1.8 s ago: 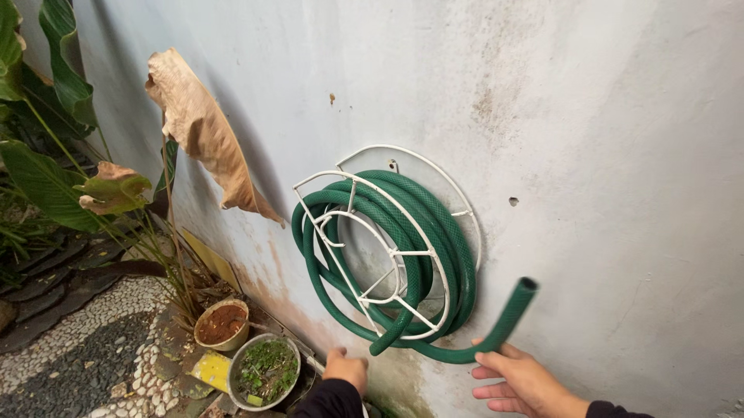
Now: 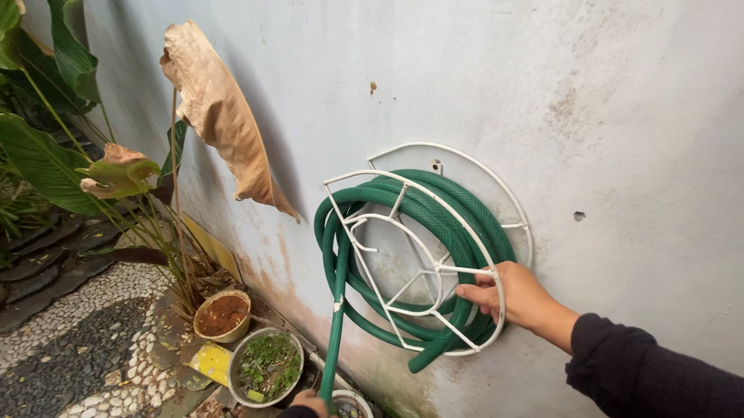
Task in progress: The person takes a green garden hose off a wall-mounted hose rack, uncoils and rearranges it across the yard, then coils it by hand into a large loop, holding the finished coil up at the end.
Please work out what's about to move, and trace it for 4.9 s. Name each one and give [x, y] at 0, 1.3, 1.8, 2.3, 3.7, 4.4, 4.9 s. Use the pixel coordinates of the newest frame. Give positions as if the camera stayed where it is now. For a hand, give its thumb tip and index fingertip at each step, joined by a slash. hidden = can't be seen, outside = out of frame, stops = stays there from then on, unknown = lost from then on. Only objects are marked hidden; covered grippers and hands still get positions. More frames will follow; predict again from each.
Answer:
green garden hose: [436, 232] [425, 229] [428, 238] [447, 245] [446, 278] [366, 315] [369, 330]
left hand: [335, 407]/[325, 395] [252, 208]/[242, 198] unknown
right hand: [457, 291]/[472, 305] [456, 190]/[445, 195] [471, 295]/[495, 274] [434, 160]/[429, 153] [389, 125]/[389, 136] [413, 296]/[384, 276] [451, 234]/[464, 206]

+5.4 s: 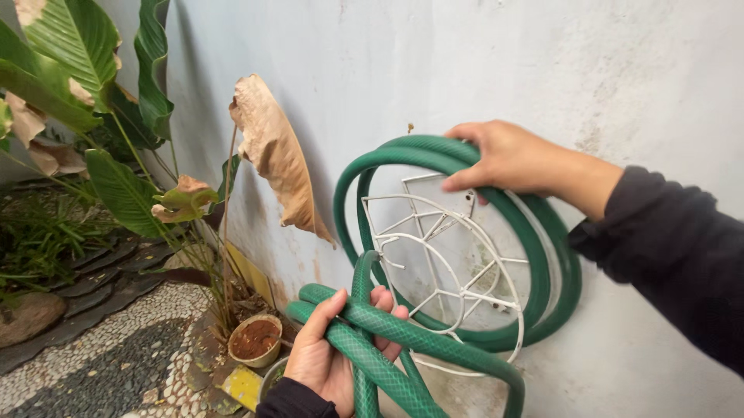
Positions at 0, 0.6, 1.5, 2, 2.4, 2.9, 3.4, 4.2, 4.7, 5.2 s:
green garden hose: [430, 302] [414, 344] outside outside hidden hidden hidden hidden hidden hidden
left hand: [342, 292]/[380, 290] [348, 320]/[379, 322] outside outside unknown
right hand: [442, 191]/[440, 162] [399, 187]/[398, 168] [445, 319]/[403, 281] outside unknown

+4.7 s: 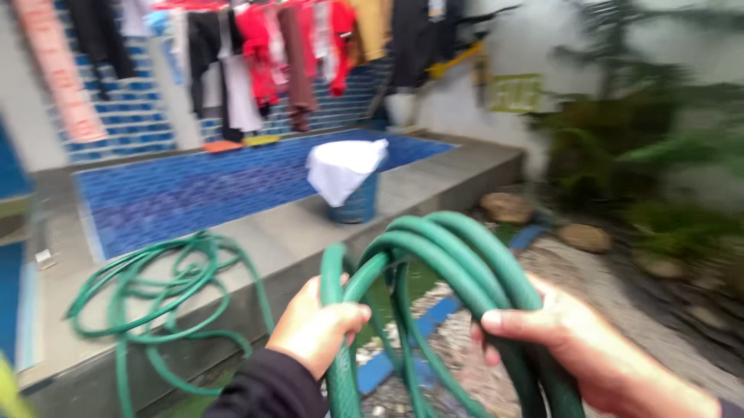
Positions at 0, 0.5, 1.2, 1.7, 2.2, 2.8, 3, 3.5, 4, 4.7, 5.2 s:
green garden hose: [436, 279] [289, 174] [207, 130] [172, 188] [140, 219] [140, 219] [140, 219] [140, 219] [140, 219] hidden hidden
left hand: [362, 311]/[349, 287] [227, 230]/[225, 213] [181, 172]/[165, 165] [135, 258]/[80, 269] [139, 335]/[100, 360] [140, 339]/[91, 372] [157, 352]/[106, 387] [169, 349]/[118, 382] [141, 296]/[83, 334] outside unknown
right hand: [488, 320]/[480, 305] [316, 186]/[316, 184] [216, 138]/[215, 130] [189, 240]/[165, 228] [181, 292]/[164, 300] [167, 328]/[154, 342] unknown

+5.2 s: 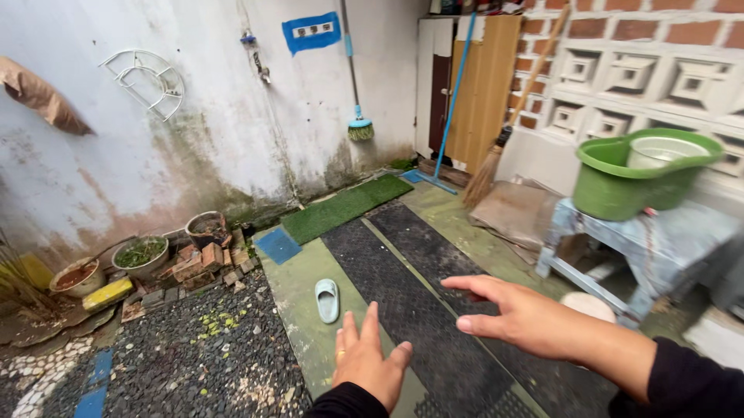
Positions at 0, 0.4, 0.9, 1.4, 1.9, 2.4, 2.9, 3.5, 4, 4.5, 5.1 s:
white wire hose rack: [144, 85] [144, 85] [144, 85] [144, 85] [144, 85] [144, 85] [167, 72] [170, 57] [170, 55] [170, 54] [176, 49]
left hand: [408, 349]/[369, 303] [362, 194]/[340, 173] [336, 118]/[315, 109] [281, 88]/[255, 84] [219, 72]/[203, 72] [191, 98]/[168, 100] [178, 73]/[184, 74] [155, 42]/[163, 43] [149, 41]/[156, 42] [153, 41]/[160, 42] [161, 37]/[172, 39]
right hand: [464, 326]/[443, 284] [402, 189]/[390, 177] [375, 112]/[367, 109] [295, 63]/[287, 64] [250, 57]/[242, 61] [239, 66]/[234, 74] [223, 76]/[222, 83] [193, 65]/[194, 76] [188, 64]/[190, 70] [189, 64]/[190, 69] [196, 59]/[201, 69]

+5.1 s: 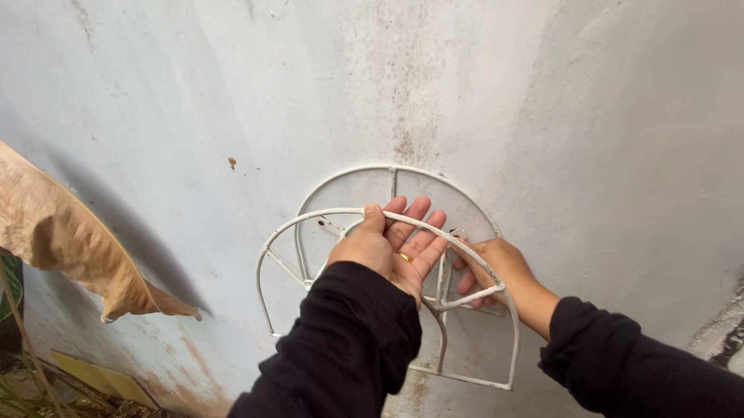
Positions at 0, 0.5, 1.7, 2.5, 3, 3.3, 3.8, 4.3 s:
white wire hose rack: [395, 276] [375, 278] [380, 284] outside hidden hidden hidden hidden
left hand: [364, 209]/[405, 205] [355, 210]/[403, 215] [344, 315]/[383, 320] unknown
right hand: [455, 239]/[454, 269] [440, 237]/[433, 265] [437, 236]/[425, 251] outside unknown

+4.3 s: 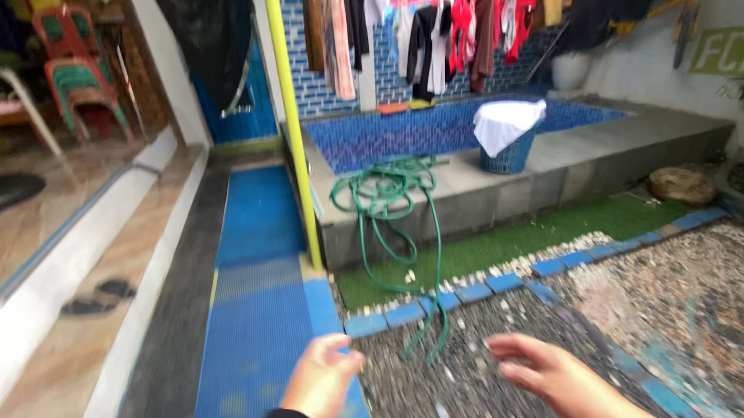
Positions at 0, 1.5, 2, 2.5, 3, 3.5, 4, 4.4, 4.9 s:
green garden hose: [393, 186] [393, 186] [393, 186] [397, 136] [398, 127] [423, 115] [491, 103] [520, 80] [532, 98]
left hand: [359, 343]/[351, 324] [372, 153]/[374, 153] [375, 138]/[373, 142] [384, 163]/[381, 163] [383, 156]/[374, 158] [392, 142]/[392, 144] [420, 137]/[425, 139] [444, 133]/[449, 123] [487, 104]/[490, 104]
right hand: [494, 363]/[483, 343] [403, 151]/[402, 152] [411, 160]/[412, 162] [406, 170]/[402, 173] [389, 155]/[389, 156] [448, 127]/[448, 129] [512, 103]/[518, 106] [529, 94]/[538, 97] [484, 108]/[504, 100]

